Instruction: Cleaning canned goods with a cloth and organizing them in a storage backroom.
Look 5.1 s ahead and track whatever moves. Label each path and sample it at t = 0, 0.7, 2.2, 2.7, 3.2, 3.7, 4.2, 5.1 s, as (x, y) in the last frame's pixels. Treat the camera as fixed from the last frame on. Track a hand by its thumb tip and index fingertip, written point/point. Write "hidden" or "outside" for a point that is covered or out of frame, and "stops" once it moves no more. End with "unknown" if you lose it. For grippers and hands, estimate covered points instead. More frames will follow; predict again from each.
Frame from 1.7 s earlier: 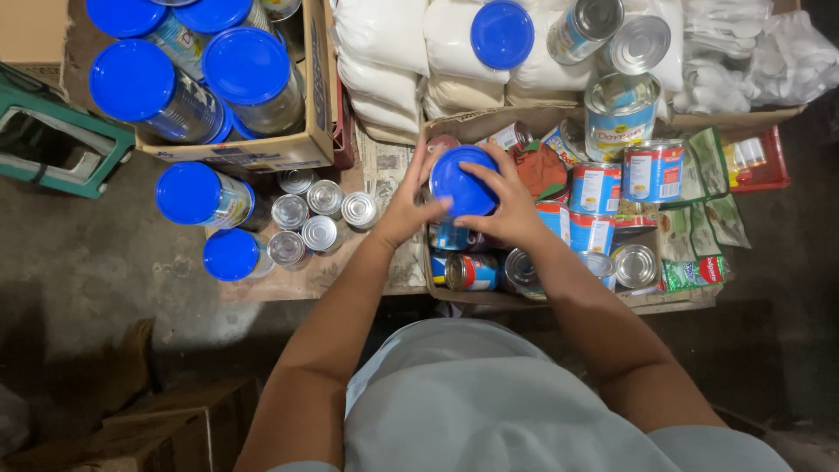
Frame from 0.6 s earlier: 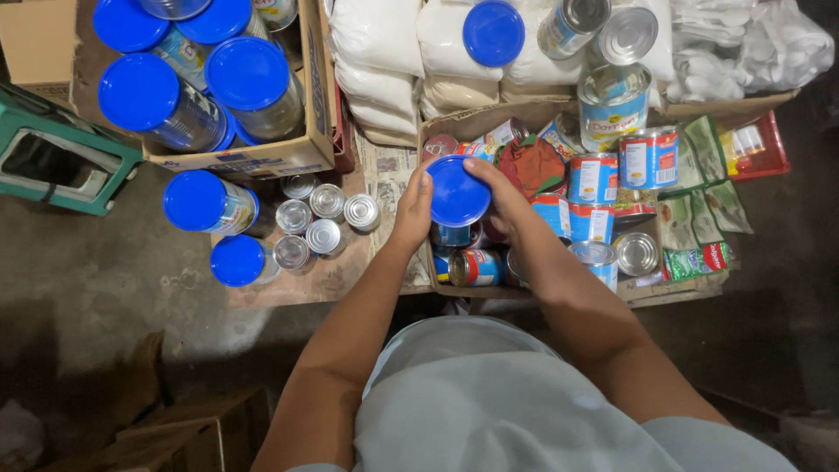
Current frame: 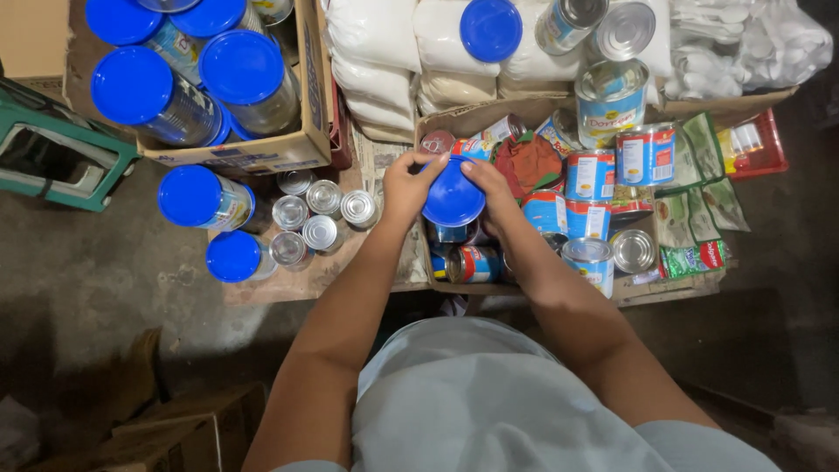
large can with blue lid: (452, 194) (454, 197) (451, 185) (448, 190) (436, 194) (408, 180) (402, 178) (395, 174)
left hand: (444, 159)/(438, 161) (444, 159)/(435, 166) (428, 151)/(446, 156) (429, 172)/(432, 162) (416, 172)/(405, 150) (379, 168)/(372, 158) (369, 166)/(355, 167) (397, 188)/(363, 169)
right hand: (467, 166)/(459, 159) (459, 157)/(452, 158) (468, 159)/(455, 156) (470, 170)/(461, 165) (454, 163)/(442, 159) (424, 153)/(420, 157) (418, 164)/(410, 167) (410, 177)/(407, 158)

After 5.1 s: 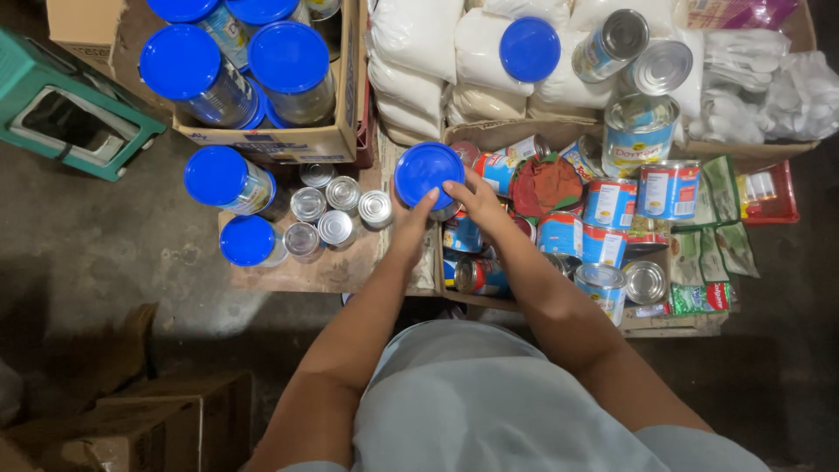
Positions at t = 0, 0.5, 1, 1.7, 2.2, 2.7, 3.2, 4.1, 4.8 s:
large can with blue lid: (430, 180) (434, 180) (431, 178) (436, 184) (441, 175) (352, 219) (412, 174) stops
left hand: (433, 193)/(398, 171) (412, 172)/(401, 160) (430, 138)/(438, 156) (431, 142)/(445, 152) (425, 165)/(409, 150) (324, 204)/(334, 187) (352, 187)/(362, 186) (361, 218)/(359, 208) (545, 130)/(537, 109)
right hand: (446, 184)/(443, 166) (451, 183)/(445, 169) (446, 179)/(439, 170) (442, 142)/(442, 149) (452, 143)/(451, 147) (367, 206)/(368, 208) (423, 176)/(428, 175) (428, 172)/(432, 167) (608, 156)/(618, 139)

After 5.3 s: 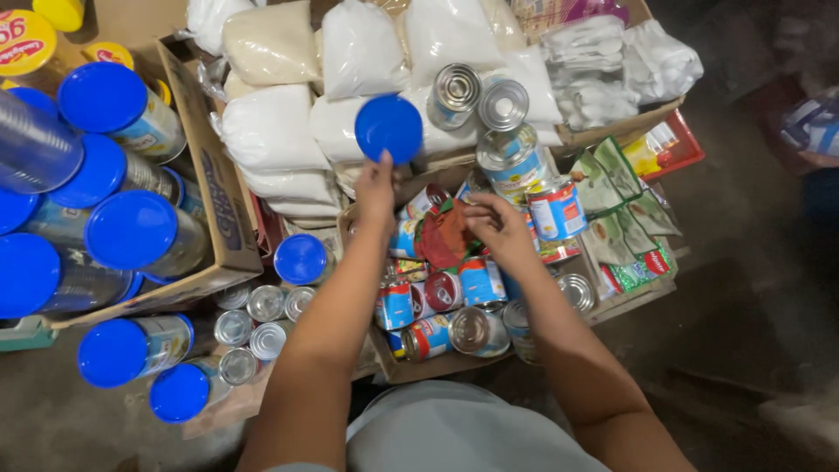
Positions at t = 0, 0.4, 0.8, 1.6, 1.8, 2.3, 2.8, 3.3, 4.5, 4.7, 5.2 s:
blue plastic lid: (388, 130) (525, 191) (600, 228) (574, 209) (563, 212) (468, 254) (392, 322) (382, 317) stops
large Doreen milk can: (514, 163) (514, 163) (516, 154) (480, 161) (453, 167) (361, 227) (351, 268) (352, 262) (345, 266) (348, 258) (362, 256)
red and green cloth: (443, 236) (443, 236) (443, 236) (443, 236) (443, 236) (443, 236) (443, 236) (421, 218) (333, 265) (352, 257) (366, 289)
left hand: (387, 152)/(392, 170) (477, 213)/(457, 170) (540, 158)/(452, 127) (500, 170)/(422, 143) (469, 171)/(390, 148) (386, 253)/(297, 202) (376, 293)/(299, 249) (377, 292)/(282, 253) (359, 279)/(325, 249) (373, 280)/(318, 247) (385, 291)/(318, 250)
right hand: (470, 221)/(470, 199) (530, 207)/(531, 192) (602, 248)/(607, 234) (580, 222)/(580, 214) (569, 222)/(569, 214) (503, 245)/(497, 229) (416, 294)/(428, 280) (429, 219)/(432, 212) (332, 305)/(311, 274) (345, 278)/(340, 242) (390, 309)/(370, 278)

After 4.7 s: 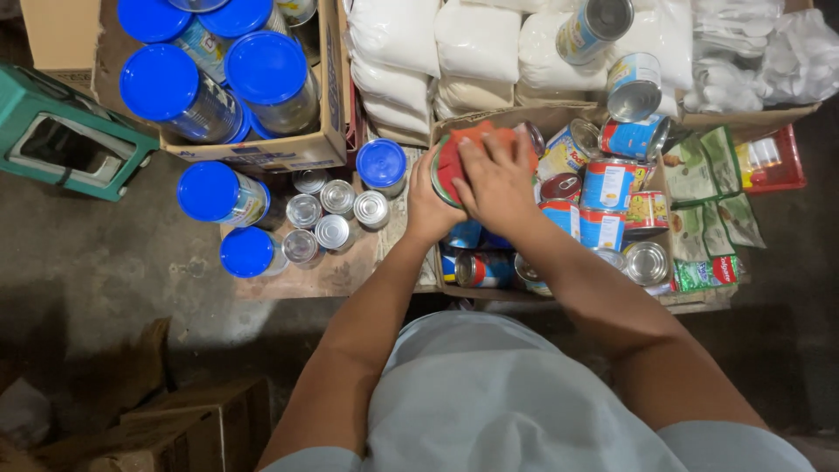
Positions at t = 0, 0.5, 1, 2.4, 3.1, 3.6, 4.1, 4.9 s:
blue plastic lid: (517, 209) (517, 209) (517, 209) (502, 213) (535, 143) (476, 178) (477, 178) (482, 194)
large Doreen milk can: (448, 173) (464, 175) (434, 156) (426, 164) (476, 177) (466, 186) (470, 197) (478, 207)
red and green cloth: (480, 157) (487, 190) (577, 158) (558, 156) stops
left hand: (473, 198)/(434, 147) (481, 211)/(433, 150) (418, 152)/(416, 140) (430, 171)/(386, 139) (486, 214)/(454, 142) (477, 216)/(448, 146) (457, 181)/(452, 155) (450, 180)/(459, 162)
right hand: (455, 182)/(465, 143) (490, 225)/(485, 186) (606, 157)/(596, 129) (510, 198)/(526, 184) (538, 167)/(553, 158) (472, 221)/(478, 207) (479, 192)/(481, 158) (507, 162)/(497, 165)

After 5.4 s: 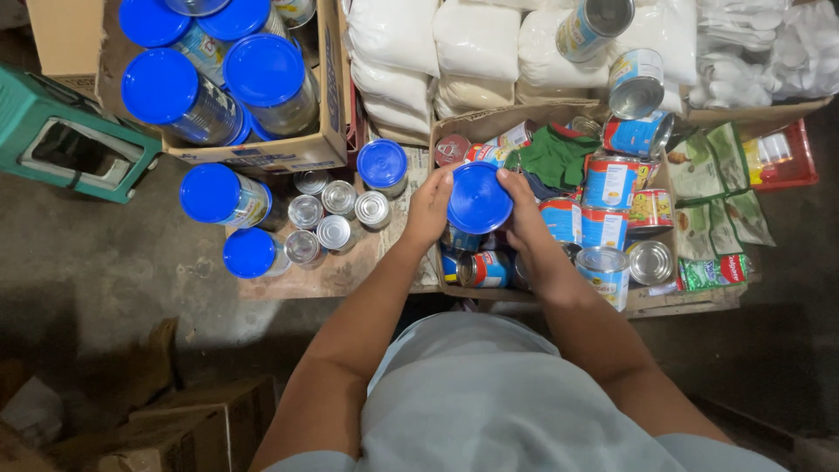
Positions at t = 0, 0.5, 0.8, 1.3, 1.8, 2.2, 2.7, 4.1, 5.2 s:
blue plastic lid: (478, 198) (478, 196) (485, 208) (481, 202) (488, 194) (489, 189) (493, 166) (404, 191) (368, 147)
large Doreen milk can: (476, 210) (477, 207) (482, 216) (480, 208) (485, 202) (482, 200) (483, 186) (413, 194) (379, 163)
left hand: (450, 175)/(462, 167) (466, 158)/(459, 170) (480, 169)/(473, 176) (472, 166)/(470, 165) (471, 163)/(452, 156) (473, 173)/(441, 160) (489, 181)/(432, 157) (367, 175)/(358, 154) (308, 208)/(316, 209)
right hand: (503, 171)/(496, 170) (504, 170)/(495, 168) (486, 161)/(476, 174) (497, 161)/(484, 164) (511, 156)/(489, 165) (517, 155)/(493, 164) (530, 149)/(491, 168) (430, 197)/(433, 152) (385, 153)/(375, 162)

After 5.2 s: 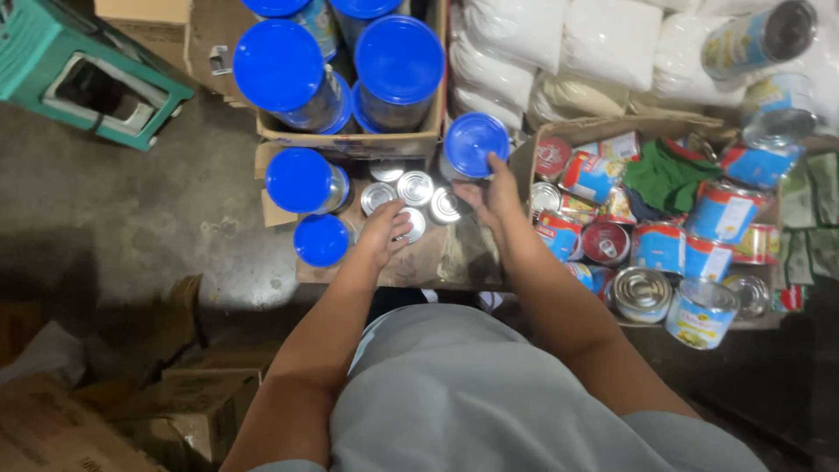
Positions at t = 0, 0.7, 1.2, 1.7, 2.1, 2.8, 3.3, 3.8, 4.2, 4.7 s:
blue plastic lid: (476, 144) (473, 120) (462, 122) (468, 130) stops
large Doreen milk can: (469, 157) (467, 140) (460, 139) (457, 150) stops
red and green cloth: (666, 177) (666, 177) (666, 177) (609, 164) (594, 170) (714, 48) (625, 72) (543, 132) (602, 116) (570, 179)
small light-blue labeled can: (758, 39) (758, 39) (758, 39) (758, 39) (758, 39) (649, 86) (562, 128) (523, 154) (572, 140) (578, 130)
left hand: (401, 202)/(401, 201) (454, 166)/(436, 135) (460, 152)/(426, 107) (513, 156)/(488, 104) (697, 107)/(703, 19) (672, 82)/(633, 57) (541, 104)/(566, 98) (531, 110)/(557, 116) (560, 126)/(563, 128) (586, 155)/(568, 91)
right hand: (492, 152)/(473, 158) (490, 127)/(488, 121) (476, 138)/(475, 133) (606, 147)/(611, 141) (629, 180)/(630, 178) (778, 48)/(799, 42) (663, 79)/(675, 53) (596, 188)/(588, 155) (638, 133)/(625, 116) (613, 155)/(595, 166)

